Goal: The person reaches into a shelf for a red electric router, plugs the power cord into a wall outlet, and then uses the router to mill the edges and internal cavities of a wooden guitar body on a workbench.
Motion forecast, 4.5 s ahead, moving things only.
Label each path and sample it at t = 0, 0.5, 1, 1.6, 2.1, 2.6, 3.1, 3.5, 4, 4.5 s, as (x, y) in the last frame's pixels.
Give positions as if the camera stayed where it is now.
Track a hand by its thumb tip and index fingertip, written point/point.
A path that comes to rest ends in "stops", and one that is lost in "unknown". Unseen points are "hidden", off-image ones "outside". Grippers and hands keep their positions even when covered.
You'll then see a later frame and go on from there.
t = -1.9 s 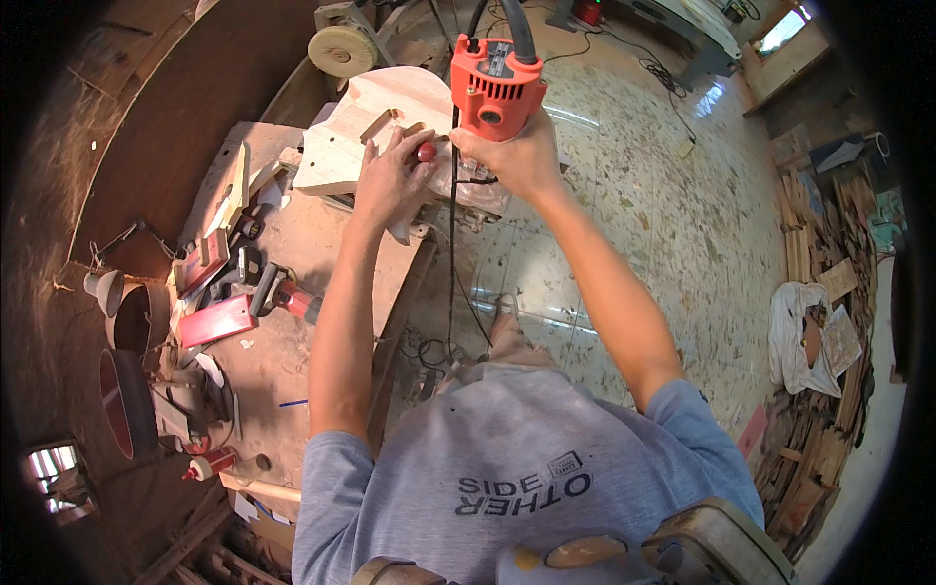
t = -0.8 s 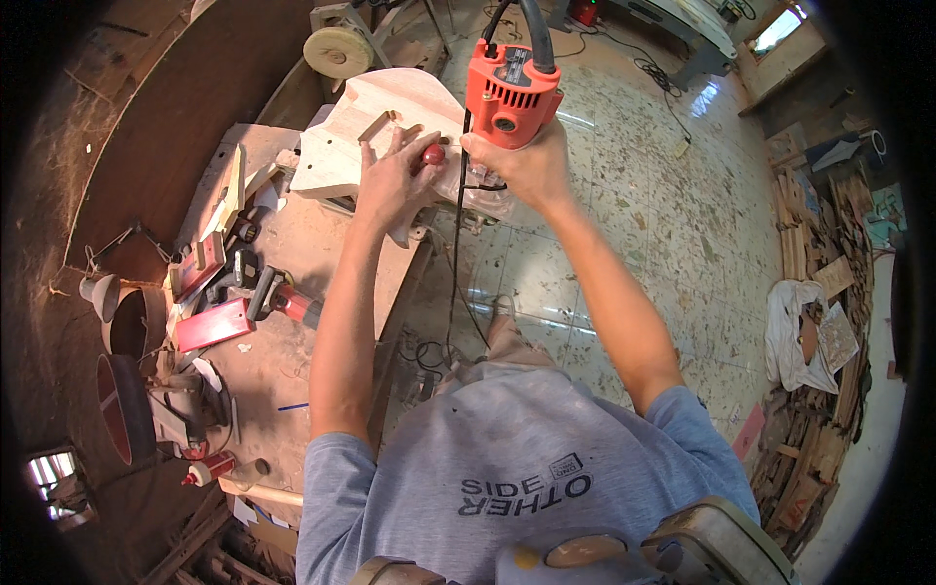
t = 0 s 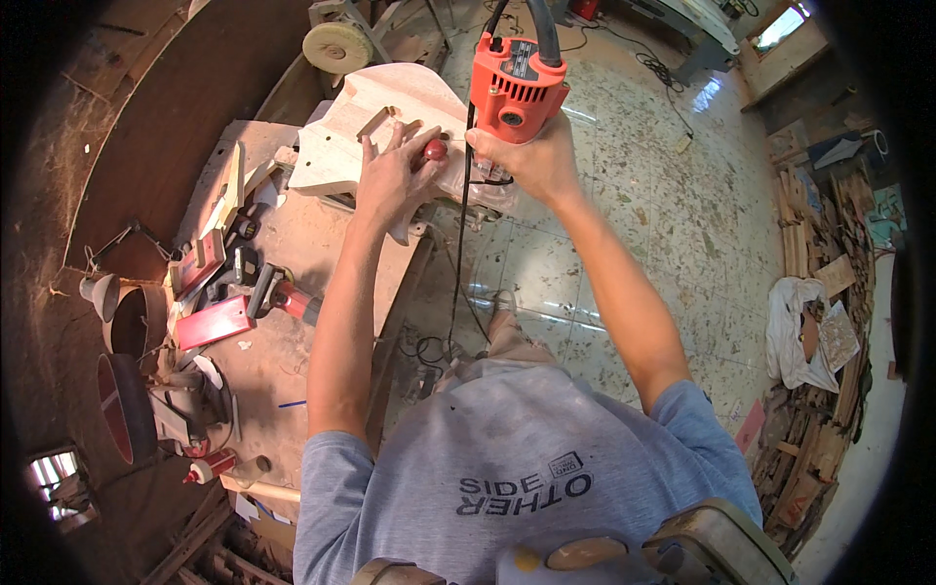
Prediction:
red electric router: (513, 114) (513, 121) (518, 116) (498, 105) (477, 96) (456, 89) (448, 91) (441, 93) (432, 91) (430, 95)
left hand: (438, 163)/(436, 128) (441, 163)/(439, 130) (442, 163)/(435, 130) (428, 160)/(422, 127) (417, 151)/(407, 123) (403, 150)/(390, 124) (401, 153)/(388, 131) (394, 153)/(384, 131) (388, 153)/(374, 132) (382, 163)/(372, 142)
right hand: (471, 134)/(489, 115) (469, 140)/(488, 122) (473, 136)/(492, 117) (458, 128)/(477, 109) (442, 120)/(459, 101) (426, 116)/(442, 85) (415, 118)/(434, 88) (410, 122)/(430, 85) (402, 123)/(422, 76) (397, 130)/(417, 83)

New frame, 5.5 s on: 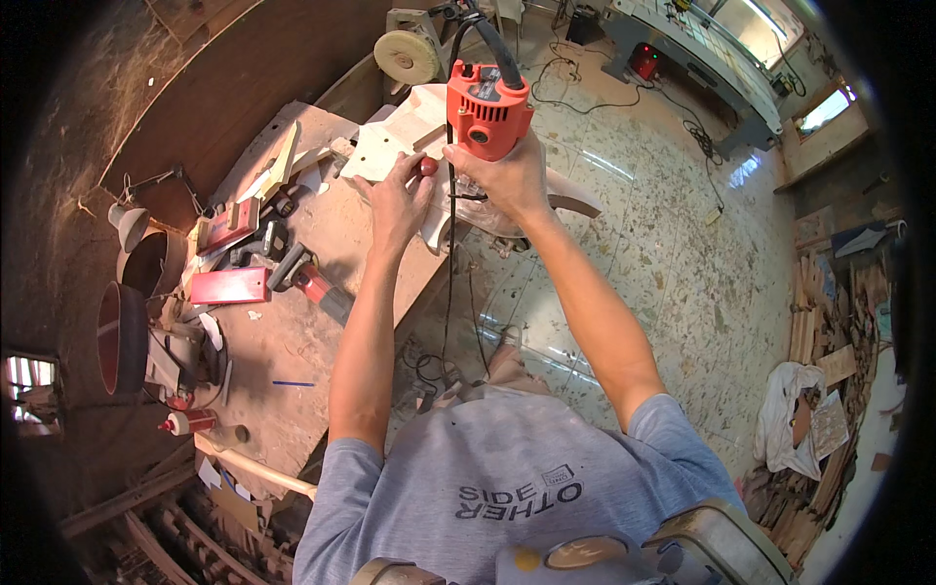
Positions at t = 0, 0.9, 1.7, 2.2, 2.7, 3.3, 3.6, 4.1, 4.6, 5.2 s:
red electric router: (484, 133) (510, 152) (499, 143) (499, 140) (509, 147) (504, 146) (508, 148) (506, 144) (514, 128) (513, 126)
left hand: (431, 178)/(424, 155) (441, 195)/(435, 173) (437, 189)/(429, 164) (435, 186)/(428, 165) (440, 190)/(435, 168) (440, 188)/(435, 168) (441, 190)/(436, 169) (441, 187)/(435, 167) (447, 177)/(436, 158) (445, 175)/(433, 158)
right hand: (448, 153)/(474, 124) (469, 170)/(488, 157) (461, 162)/(482, 145) (460, 162)/(479, 146) (468, 167)/(488, 153) (466, 166)/(483, 152) (468, 168)/(489, 146) (468, 164)/(488, 147) (474, 151)/(490, 139) (477, 146)/(490, 137)

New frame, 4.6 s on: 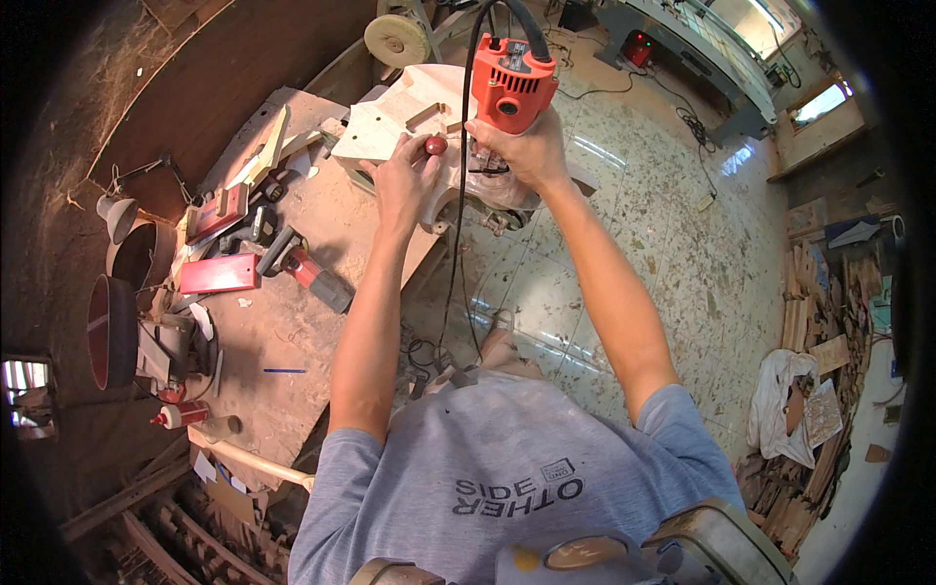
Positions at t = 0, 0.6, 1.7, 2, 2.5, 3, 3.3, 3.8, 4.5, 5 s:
red electric router: (507, 107) (506, 105) (488, 114) (507, 113) (523, 122) (513, 126) (511, 132) (505, 112) (511, 116) (500, 119)
left hand: (439, 156)/(428, 138) (437, 155)/(425, 138) (428, 154)/(418, 140) (441, 157)/(430, 141) (457, 159)/(452, 135) (445, 159)/(451, 138) (450, 159)/(459, 134) (440, 156)/(449, 132) (442, 156)/(453, 131) (443, 156)/(443, 135)
right hand: (467, 128)/(484, 117) (470, 123)/(483, 114) (454, 128)/(473, 112) (473, 128)/(489, 123) (483, 139)/(505, 124) (542, 218)/(556, 188) (539, 232)/(550, 206) (540, 207)/(549, 186) stops

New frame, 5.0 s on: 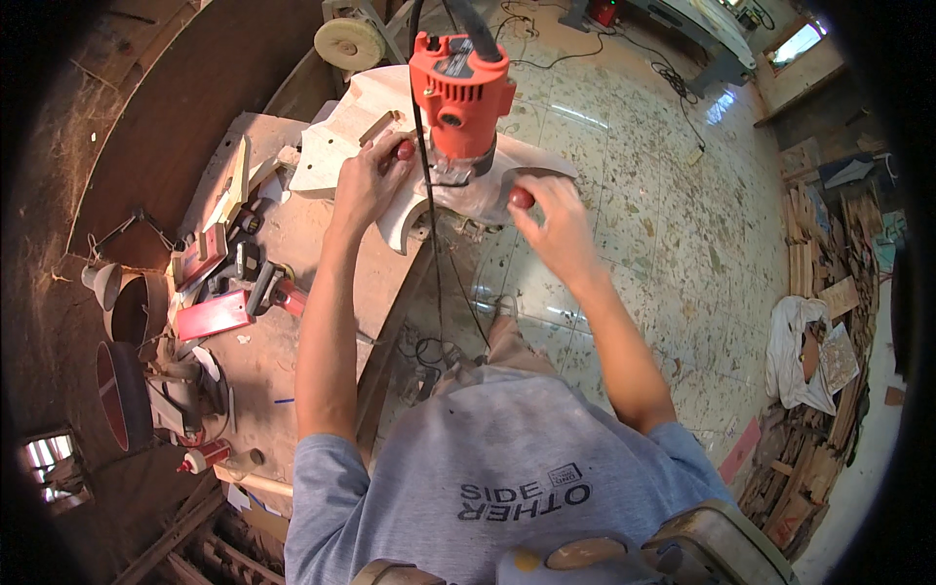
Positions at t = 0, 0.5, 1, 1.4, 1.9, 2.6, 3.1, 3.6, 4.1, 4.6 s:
red electric router: (461, 116) (457, 118) (488, 123) (490, 109) (490, 125) (451, 122) (403, 136) (402, 146) (384, 155) (380, 184)
left hand: (408, 164)/(405, 142) (406, 163)/(405, 139) (418, 172)/(421, 140) (422, 170)/(422, 138) (426, 173)/(422, 145) (397, 186)/(390, 161) (389, 230)/(369, 216) (422, 252)/(396, 238) (425, 256)/(403, 249) (448, 271)/(421, 270)
right hand: (517, 206)/(520, 185) (515, 207)/(517, 185) (533, 215)/(536, 192) (538, 196)/(540, 175) (541, 214)/(543, 191) (523, 193)/(516, 167) (495, 154)/(477, 138) (485, 143)/(462, 136) (472, 143)/(446, 137) (456, 147)/(428, 150)

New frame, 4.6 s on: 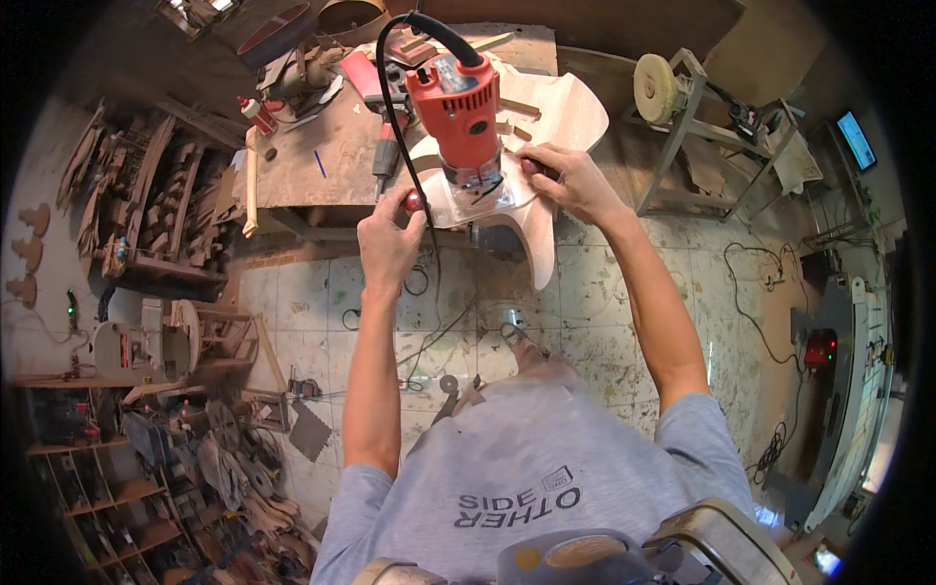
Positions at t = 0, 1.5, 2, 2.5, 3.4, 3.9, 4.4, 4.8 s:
red electric router: (462, 124) (437, 121) (444, 124) (443, 126) (439, 128) (443, 133) (442, 122) (441, 125)

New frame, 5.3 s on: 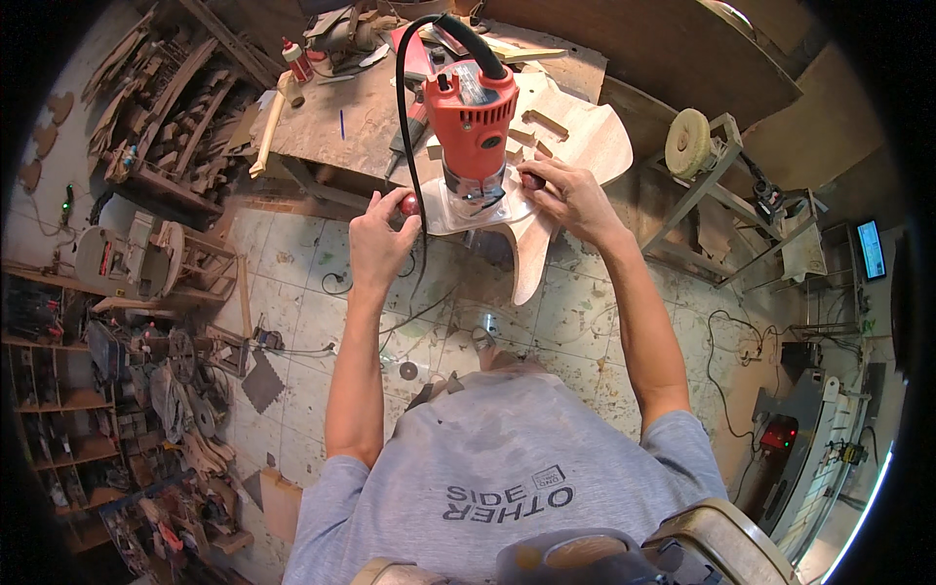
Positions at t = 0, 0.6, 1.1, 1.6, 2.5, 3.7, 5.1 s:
red electric router: (474, 135) (466, 127) (476, 138) (480, 134) (482, 147) (468, 129) (488, 152)
left hand: (414, 215)/(412, 193) (407, 205)/(405, 182) (414, 218)/(411, 195) (418, 214)/(415, 191) (423, 233)/(418, 211) (411, 217)/(407, 197) (428, 250)/(421, 231)

